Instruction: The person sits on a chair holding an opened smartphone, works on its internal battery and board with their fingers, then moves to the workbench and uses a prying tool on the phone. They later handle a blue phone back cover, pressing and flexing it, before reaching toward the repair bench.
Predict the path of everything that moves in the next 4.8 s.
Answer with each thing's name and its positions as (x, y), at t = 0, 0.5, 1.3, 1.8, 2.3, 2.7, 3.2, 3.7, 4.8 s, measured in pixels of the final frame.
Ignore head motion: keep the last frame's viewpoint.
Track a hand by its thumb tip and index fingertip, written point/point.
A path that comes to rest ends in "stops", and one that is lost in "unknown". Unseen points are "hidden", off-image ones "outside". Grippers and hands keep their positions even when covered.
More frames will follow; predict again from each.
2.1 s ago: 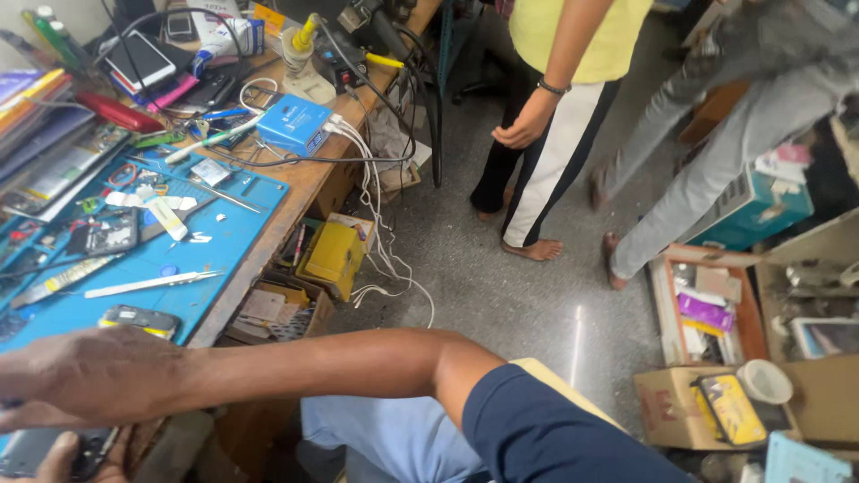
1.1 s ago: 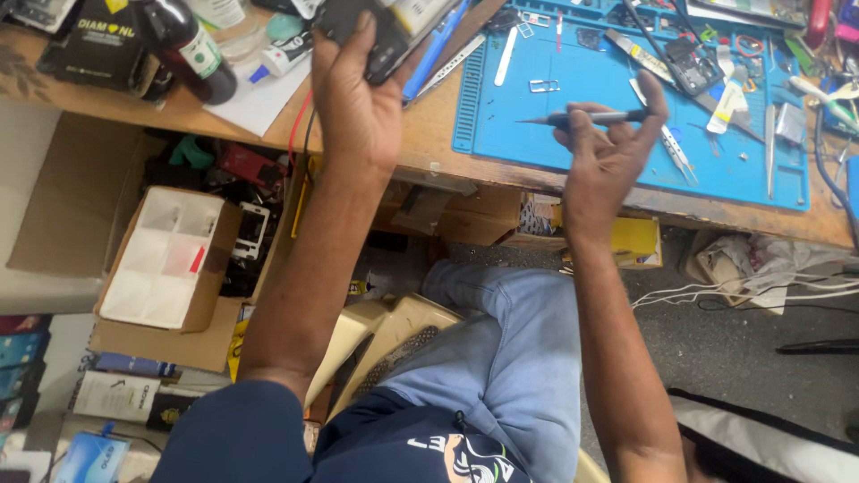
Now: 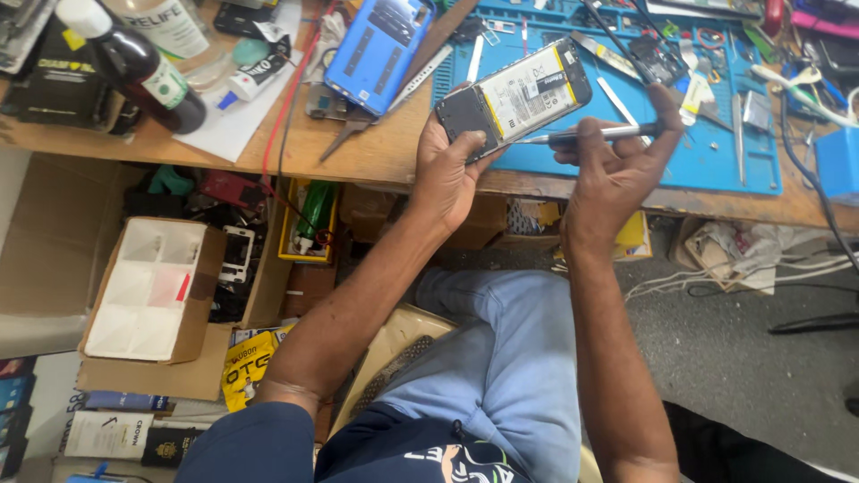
opened smartphone: (514, 99) (522, 110) (520, 114) (523, 123) (524, 125) (521, 125) (535, 125) (554, 167) (435, 239)
black and silver precision screwdriver: (591, 136) (587, 142) (584, 144) (558, 133) (560, 135) (563, 130) (717, 162) (600, 168) (537, 113)
left hand: (482, 138)/(468, 91) (491, 142)/(482, 98) (489, 142)/(482, 98) (490, 132)/(490, 100) (461, 107)/(491, 98) (461, 106)/(497, 102) (491, 125)/(500, 101) (520, 129)/(532, 123) (426, 202)/(426, 181)
right hand: (588, 121)/(655, 93) (581, 124)/(639, 98) (564, 135)/(628, 106) (538, 134)/(578, 81) (534, 130)/(579, 77) (534, 136)/(575, 84) (735, 141)/(777, 113) (560, 176)/(599, 139) (505, 103)/(505, 104)

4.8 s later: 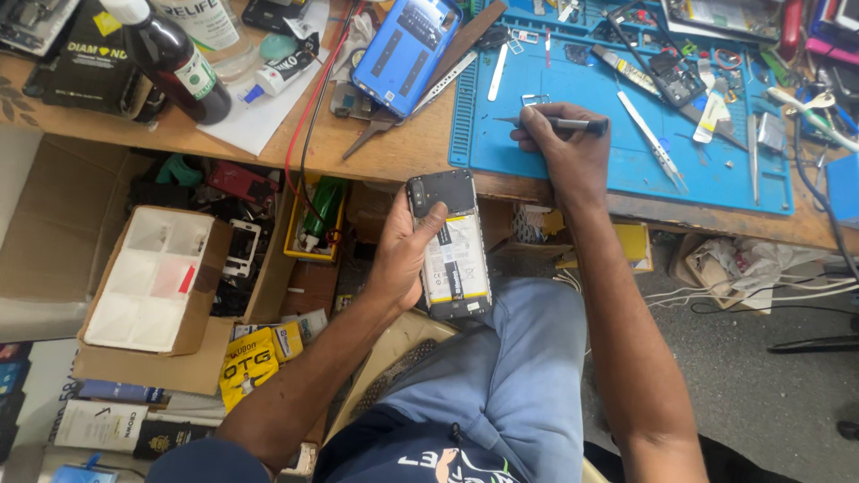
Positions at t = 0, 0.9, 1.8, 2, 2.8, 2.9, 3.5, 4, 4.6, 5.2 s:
opened smartphone: (451, 243) (497, 246) (515, 258) (517, 259) (519, 262) (520, 259) (546, 208) (542, 215) stops
black and silver precision screwdriver: (557, 123) (608, 184) (618, 195) (620, 196) (620, 203) (616, 206) (615, 125) (605, 128) (609, 129) (623, 125)
left hand: (445, 206)/(444, 185) (502, 208)/(510, 193) (527, 219)/(535, 205) (528, 221)/(536, 206) (531, 222)/(537, 208) (531, 220)/(539, 206) (561, 164)/(567, 148) (557, 173)/(562, 156) stops
right hand: (527, 112)/(525, 113) (589, 182)/(614, 159) (582, 189)/(614, 182) (584, 190)/(616, 184) (572, 195)/(608, 192) (565, 199)/(597, 195) (595, 141)/(643, 86) (596, 133)/(634, 86) (589, 123)/(630, 80) (584, 121)/(640, 71)

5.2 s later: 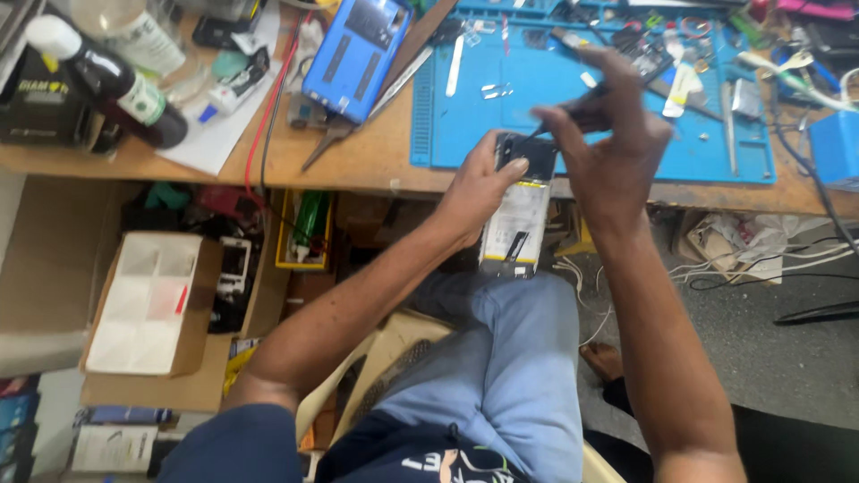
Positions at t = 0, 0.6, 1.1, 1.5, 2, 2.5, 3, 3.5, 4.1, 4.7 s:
opened smartphone: (518, 207) (516, 222) (454, 262) (476, 243) (489, 243) (490, 244) (489, 248) (492, 245) (493, 249) (454, 233)
black and silver precision screwdriver: (580, 106) (662, 67) (508, 80) (562, 98) (554, 157) (555, 160) (511, 166) (521, 163) (507, 153) (512, 83)
left hand: (524, 163)/(527, 144) (505, 159)/(527, 155) (420, 209)/(443, 197) (457, 195)/(479, 178) (477, 189)/(501, 174) (477, 189)/(501, 178) (484, 194)/(502, 185) (494, 207)/(501, 183) (498, 213)/(505, 182) (446, 197)/(450, 171)
right hand: (542, 106)/(588, 48) (629, 74)/(751, 19) (496, 77)/(540, 33) (557, 98)/(629, 51) (546, 159)/(612, 114) (545, 162)/(605, 122) (489, 169)/(512, 124) (485, 162)/(506, 114) (483, 170)/(491, 113) (503, 77)/(559, 29)

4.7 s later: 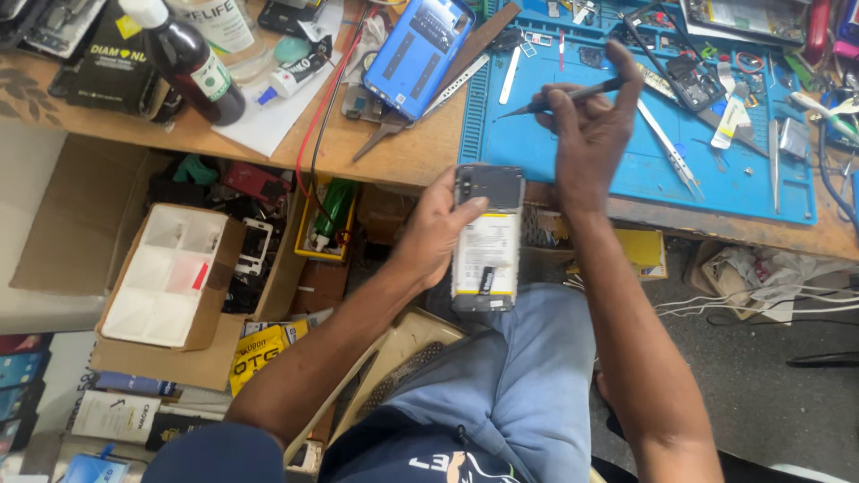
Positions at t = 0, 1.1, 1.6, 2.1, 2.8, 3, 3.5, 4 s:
opened smartphone: (487, 239) (472, 229) stops
black and silver precision screwdriver: (564, 98) (565, 107) (578, 152) (576, 157) (532, 155) (528, 159) (535, 153) (536, 158)
left hand: (484, 203)/(490, 178) (470, 191)/(469, 152) (483, 182)/(479, 159) (486, 185)/(484, 158) (487, 187)/(486, 159) (486, 188)/(486, 159) (483, 185)/(482, 157) (481, 182)/(480, 157)
right hand: (556, 91)/(618, 50) (557, 98)/(614, 64) (566, 145)/(629, 114) (558, 151)/(620, 121) (519, 166)/(538, 118) (511, 163)/(537, 116) (510, 162)/(527, 114) (506, 155)/(534, 110)

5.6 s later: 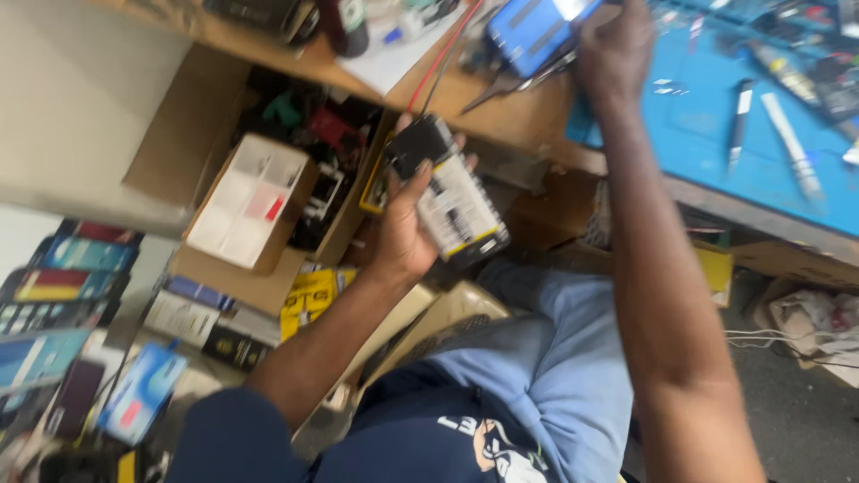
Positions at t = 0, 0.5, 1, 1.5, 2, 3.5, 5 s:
opened smartphone: (446, 192) (452, 191) (463, 199) (506, 235) (541, 252) (579, 318) (607, 354)
blue phone back cover: (540, 27) (568, 96) (605, 188) (656, 315) (546, 257) (593, 325) (626, 358)
left hand: (426, 167)/(411, 117) (434, 163)/(431, 119) (411, 164)/(445, 133) (449, 190)/(496, 161) (499, 224)/(538, 194) (565, 267)/(561, 275) (591, 346)/(593, 337)

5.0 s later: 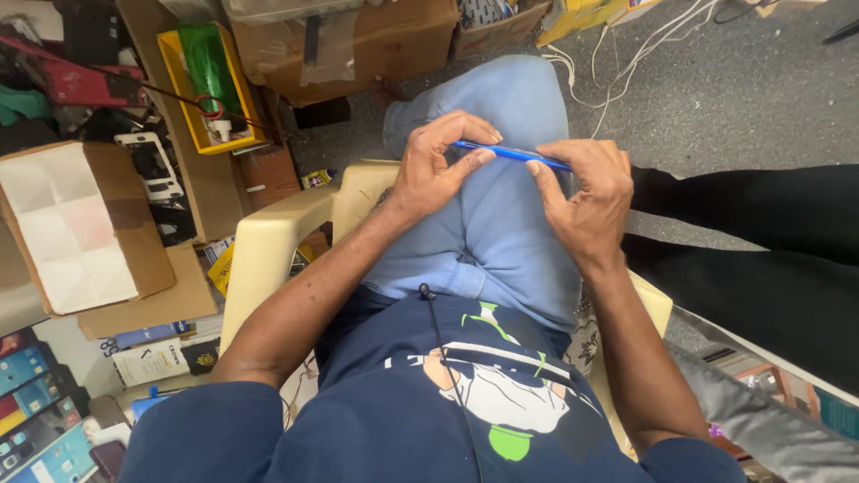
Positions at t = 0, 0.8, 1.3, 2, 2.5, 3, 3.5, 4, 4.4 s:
opened smartphone: (510, 153) (572, 143) (529, 127) (527, 136) (524, 129) (512, 125) (527, 122) (526, 128) (390, 88)
blue phone back cover: (510, 153) (572, 143) (529, 127) (527, 136) (524, 129) (512, 125) (527, 122) (526, 128) (371, 94)
left hand: (491, 155)/(488, 143) (549, 153)/(554, 124) (463, 88)/(472, 79) (489, 121)/(489, 114) (483, 116)/(482, 109) (480, 113)/(478, 110) (467, 98)/(478, 102) (510, 62)/(527, 48) (345, 54)/(428, 32)
right hand: (534, 162)/(542, 151) (585, 159)/(596, 134) (550, 138)/(561, 114) (563, 154)/(571, 140) (571, 155)/(576, 138) (572, 154)/(569, 134) (587, 142)/(595, 117) (564, 92)/(566, 86) outside

